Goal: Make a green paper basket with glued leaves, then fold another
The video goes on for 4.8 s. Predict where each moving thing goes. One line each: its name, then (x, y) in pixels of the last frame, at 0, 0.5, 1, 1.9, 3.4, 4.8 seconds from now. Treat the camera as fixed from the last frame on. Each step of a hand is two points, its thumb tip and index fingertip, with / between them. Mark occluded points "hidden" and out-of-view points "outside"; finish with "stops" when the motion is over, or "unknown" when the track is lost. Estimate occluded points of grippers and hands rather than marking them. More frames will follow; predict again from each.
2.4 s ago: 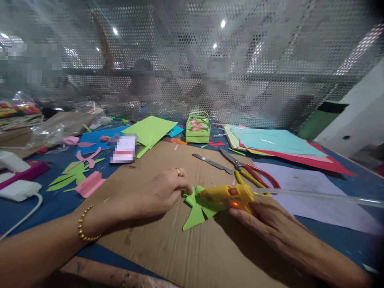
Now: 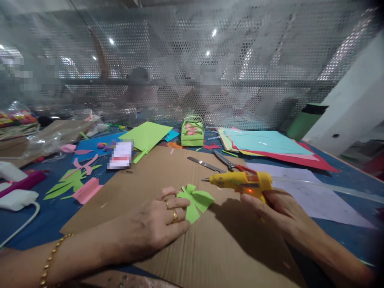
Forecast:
yellow hot glue gun: (245, 183) (246, 181) (242, 183) (243, 184) (232, 199) hidden
green paper bow: (194, 201) (188, 204) (184, 206) (185, 227) stops
left hand: (182, 225)/(187, 229) (190, 280)/(197, 234) (185, 277)/(192, 235) (171, 249)/(182, 249) (181, 221)/(182, 221) (186, 234)/(188, 230)
right hand: (240, 194)/(253, 215) (241, 190)/(260, 212) (238, 193)/(258, 213) (237, 195)/(258, 214) (230, 214)/(236, 222) unknown

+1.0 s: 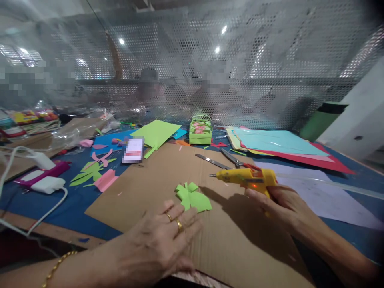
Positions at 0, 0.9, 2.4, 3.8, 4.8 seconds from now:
yellow hot glue gun: (250, 179) (250, 181) (239, 194) hidden (233, 205)
green paper bow: (193, 198) (194, 216) (193, 219) (195, 216) (195, 215)
left hand: (194, 259)/(200, 223) (181, 234)/(191, 235) (189, 212)/(191, 212) (195, 222)/(197, 220) (194, 221)/(193, 223)
right hand: (246, 188)/(264, 209) (244, 190)/(264, 209) (237, 207)/(242, 215) unknown

